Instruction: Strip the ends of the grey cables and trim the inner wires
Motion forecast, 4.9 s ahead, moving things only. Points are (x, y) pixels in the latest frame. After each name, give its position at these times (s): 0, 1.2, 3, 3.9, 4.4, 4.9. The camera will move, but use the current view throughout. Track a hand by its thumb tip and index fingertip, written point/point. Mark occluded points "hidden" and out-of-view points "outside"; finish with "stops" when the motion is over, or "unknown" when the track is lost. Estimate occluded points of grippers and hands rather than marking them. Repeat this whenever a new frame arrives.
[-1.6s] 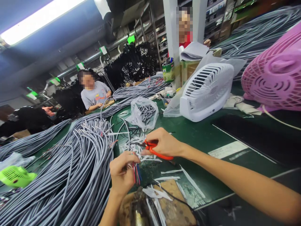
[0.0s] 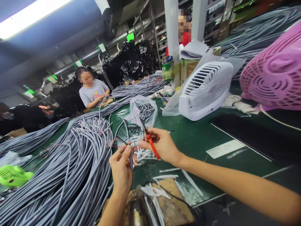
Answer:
red-handled scissors: (149, 138) (145, 148) (171, 135) (163, 142) stops
grey cable: (126, 152) (120, 156) (115, 183) (130, 174) (115, 186) (102, 145)
short thin black sleeve: hidden hidden hidden (158, 127) (163, 128) (168, 128)
left hand: (132, 146)/(132, 145) (125, 153)/(128, 154) outside (111, 197)/(116, 190) unknown
right hand: (136, 145)/(147, 142) (134, 151)/(148, 150) (162, 147)/(160, 151) (141, 130)/(142, 138) (134, 155)/(134, 153) (146, 129)/(150, 118)

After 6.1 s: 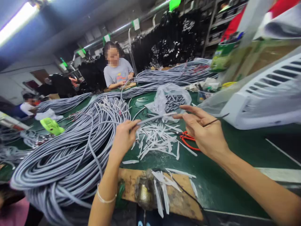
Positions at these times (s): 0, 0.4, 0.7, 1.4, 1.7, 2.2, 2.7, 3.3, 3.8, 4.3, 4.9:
grey cable: (146, 121) (79, 104) (105, 109) (146, 98) (175, 126) (173, 130) (170, 125) (163, 124) (166, 127) stops
short thin black sleeve: (214, 121) (190, 133) (182, 136) (180, 135) (233, 115) (214, 122) hidden hidden hidden hidden hidden
left hand: (137, 125)/(142, 122) (79, 110)/(81, 109) (101, 90)/(109, 94) (144, 105)/(147, 100) (167, 131)/(171, 131) (171, 134)/(175, 133) (168, 131)/(171, 125) (162, 129)/(164, 124) (166, 132)/(168, 127) (164, 131)/(166, 127) (161, 132)/(165, 127)
right hand: (179, 115)/(176, 110) (165, 131)/(163, 131) (161, 136)/(158, 136) (163, 133)/(158, 131) (194, 107)/(189, 117) (179, 118)/(178, 126) (172, 120)/(173, 122) (179, 125)/(174, 134) (171, 126)/(174, 141) (172, 129)/(170, 138) (177, 129)/(172, 132)

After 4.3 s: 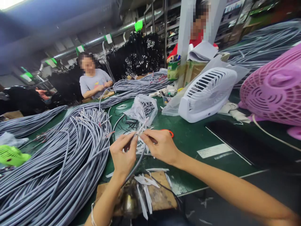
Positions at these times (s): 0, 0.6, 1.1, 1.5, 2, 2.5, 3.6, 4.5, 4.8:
left hand: (136, 137)/(138, 134) (133, 140)/(136, 134) (137, 139)/(140, 136) (133, 134)/(136, 134) (132, 136)/(134, 134) (134, 135)/(136, 134) (134, 137)/(138, 138) (134, 134)/(136, 142) (133, 135)/(133, 145)
right hand: (141, 135)/(142, 143) (144, 135)/(142, 138) (144, 139)/(141, 143) (141, 145)/(139, 151) (141, 133)/(141, 140) (142, 158)/(139, 160) (142, 133)/(142, 139) (141, 138)/(140, 143) (139, 138)/(137, 144)

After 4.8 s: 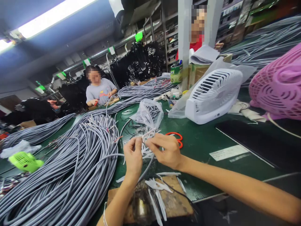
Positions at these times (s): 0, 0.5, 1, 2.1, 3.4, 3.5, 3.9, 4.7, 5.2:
grey cable: (141, 137) (132, 133) (141, 136) (147, 137) (146, 140) (137, 136) (142, 136) (145, 136) (147, 138)
short thin black sleeve: hidden hidden hidden hidden hidden hidden hidden (159, 131) (165, 131)
left hand: (141, 137)/(143, 148) (137, 133)/(134, 131) (143, 136)/(142, 142) (146, 140)/(146, 142) (142, 141)/(145, 141) (138, 138)/(139, 141) (141, 139)/(142, 145) (145, 140)/(142, 140) (145, 142)/(143, 145)
right hand: (148, 140)/(147, 146) (145, 136)/(143, 140) (148, 135)/(147, 140) (151, 123)/(152, 128) (150, 147)/(150, 154) (152, 174)/(153, 174) (146, 140)/(147, 131) (145, 133)/(148, 135) (149, 138)/(148, 136)

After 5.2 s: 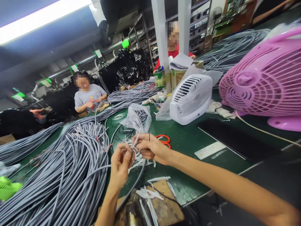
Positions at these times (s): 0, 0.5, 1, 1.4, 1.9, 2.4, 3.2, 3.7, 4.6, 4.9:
short thin black sleeve: (150, 137) (148, 141) (146, 137) (143, 141) hidden hidden hidden hidden hidden hidden
left hand: (130, 151)/(129, 154) (128, 146)/(125, 146) (134, 146)/(133, 143) (134, 147)/(137, 145) (128, 147)/(129, 144) (131, 149)/(134, 146) (134, 150)/(134, 148) (133, 153)/(134, 151) (131, 147)/(132, 150) (127, 146)/(129, 149)
right hand: (134, 146)/(134, 144) (133, 146)/(133, 145) (133, 141)/(140, 144) (133, 144)/(135, 146) (140, 138)/(141, 141) (136, 143)/(139, 150) (134, 143)/(139, 151) (134, 147)/(142, 154) (129, 156)/(126, 144) (134, 148)/(129, 137)

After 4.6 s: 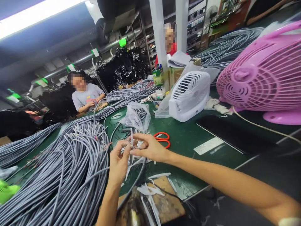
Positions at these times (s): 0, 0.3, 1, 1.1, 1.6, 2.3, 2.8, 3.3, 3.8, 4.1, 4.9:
grey cable: (132, 144) (129, 143) (131, 144) (131, 144) (136, 143) (132, 143) (118, 148) (131, 139) (132, 145) (129, 143) (130, 145)
short thin black sleeve: hidden hidden hidden hidden hidden (141, 148) (142, 143) (148, 142) (144, 145) (143, 140) (146, 144)
left hand: (131, 144)/(132, 147) (127, 144)/(130, 147) (130, 146)/(131, 147) (127, 145)/(131, 148) (137, 145)/(135, 146) (130, 142)/(131, 141) (108, 137)/(115, 142) (133, 144)/(130, 138) (135, 147)/(129, 150) (132, 146)/(123, 152) (130, 149)/(124, 141)
right hand: (129, 154)/(127, 142) (134, 146)/(130, 134) (135, 146)/(129, 132) (134, 145)/(131, 132) (137, 136)/(142, 131) (138, 149)/(136, 153) (139, 146)/(138, 148) (139, 134)/(137, 141) (134, 141)/(138, 149) (138, 137)/(146, 142) (140, 138)/(136, 142)

